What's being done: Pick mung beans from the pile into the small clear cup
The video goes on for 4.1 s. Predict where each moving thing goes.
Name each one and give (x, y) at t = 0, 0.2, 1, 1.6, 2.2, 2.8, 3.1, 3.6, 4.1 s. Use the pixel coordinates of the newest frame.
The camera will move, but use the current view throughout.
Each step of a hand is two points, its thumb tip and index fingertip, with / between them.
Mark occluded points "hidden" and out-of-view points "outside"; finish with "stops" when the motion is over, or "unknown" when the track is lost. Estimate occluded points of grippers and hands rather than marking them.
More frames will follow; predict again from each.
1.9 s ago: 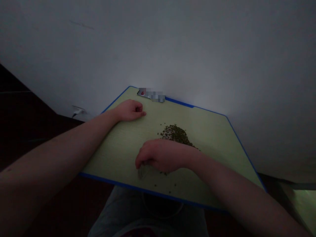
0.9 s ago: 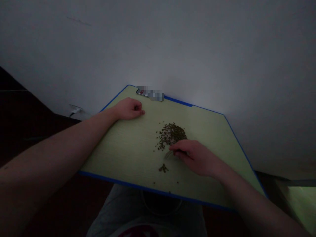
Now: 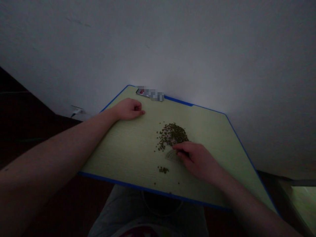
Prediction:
clear plastic protractor: (173, 155) (171, 160) (172, 156) (159, 162) (161, 162) (171, 155) (172, 154) (178, 151) (192, 154)
right hand: (180, 153)/(171, 150) (178, 157)/(169, 156) (178, 152)/(169, 149) (166, 157)/(155, 157) (170, 178)/(160, 170) (175, 170)/(165, 160) (176, 169)/(167, 160) (176, 161)/(169, 154) (192, 166)/(182, 158)

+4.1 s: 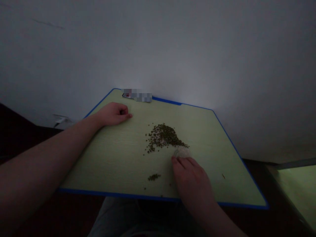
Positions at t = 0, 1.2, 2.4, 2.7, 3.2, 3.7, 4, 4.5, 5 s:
clear plastic protractor: (181, 154) (148, 171) (163, 185) (165, 189) (155, 172) (141, 182) (146, 186) (153, 190) (159, 193)
small cluster of mung beans: (154, 177) (153, 180) (155, 194) (152, 195) (153, 195) (149, 194) (152, 195) hidden hidden
right hand: (181, 166)/(172, 159) (151, 165)/(144, 161) (169, 182)/(162, 179) (172, 186)/(164, 180) (161, 168)/(154, 164) (149, 175)/(134, 173) (154, 178)/(139, 177) (159, 183)/(146, 182) (166, 186)/(152, 181)

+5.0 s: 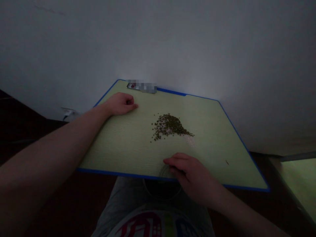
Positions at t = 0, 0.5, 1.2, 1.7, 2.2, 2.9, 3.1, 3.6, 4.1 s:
clear plastic protractor: (167, 173) (173, 168) (174, 149) (174, 139) (178, 142) (180, 134) (180, 138) (173, 144) (199, 133)
right hand: (173, 168)/(160, 164) (180, 166)/(172, 158) (185, 161)/(174, 155) (175, 151)/(168, 143) (182, 151)/(175, 146) (184, 134)/(177, 135) (188, 138)/(179, 140) (176, 155)/(167, 151) (207, 138)/(203, 137)

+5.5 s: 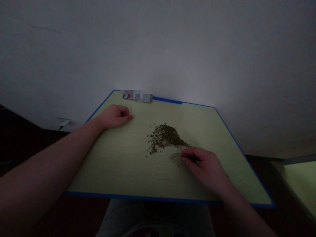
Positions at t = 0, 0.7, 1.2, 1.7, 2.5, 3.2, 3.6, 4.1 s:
clear plastic protractor: (179, 159) (171, 189) (170, 174) (170, 190) (171, 191) (172, 152) (165, 151) (159, 181)
right hand: (184, 158)/(180, 156) (178, 186)/(173, 185) (178, 171)/(173, 171) (178, 184)/(172, 185) (179, 185)/(172, 185) (178, 151)/(175, 148) (172, 149)/(167, 147) (167, 176)/(161, 175)

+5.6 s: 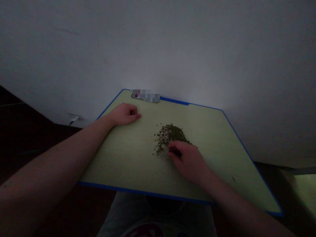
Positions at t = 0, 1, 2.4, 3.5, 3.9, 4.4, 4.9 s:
clear plastic protractor: (165, 155) (164, 183) (168, 148) (163, 183) (167, 188) (174, 189) (157, 188)
right hand: (171, 153)/(167, 152) (170, 176)/(164, 178) (171, 148)/(167, 145) (171, 176)/(164, 174) (177, 183)/(171, 183) (183, 185)/(178, 186) (163, 180)/(156, 183)

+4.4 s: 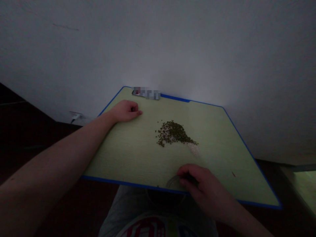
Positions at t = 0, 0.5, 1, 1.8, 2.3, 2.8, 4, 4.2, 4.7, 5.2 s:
clear plastic protractor: (175, 183) (158, 182) (176, 186) (177, 179) (168, 170) (154, 151) (172, 156) (170, 157) (171, 154) (177, 150)
right hand: (183, 179)/(179, 180) (164, 174)/(157, 177) (183, 180)/(178, 183) (185, 177)/(179, 174) (180, 182)/(169, 176) (152, 165)/(148, 157) (176, 169)/(168, 164) (174, 170)/(165, 164) (175, 166)/(166, 160) (180, 161)/(172, 155)

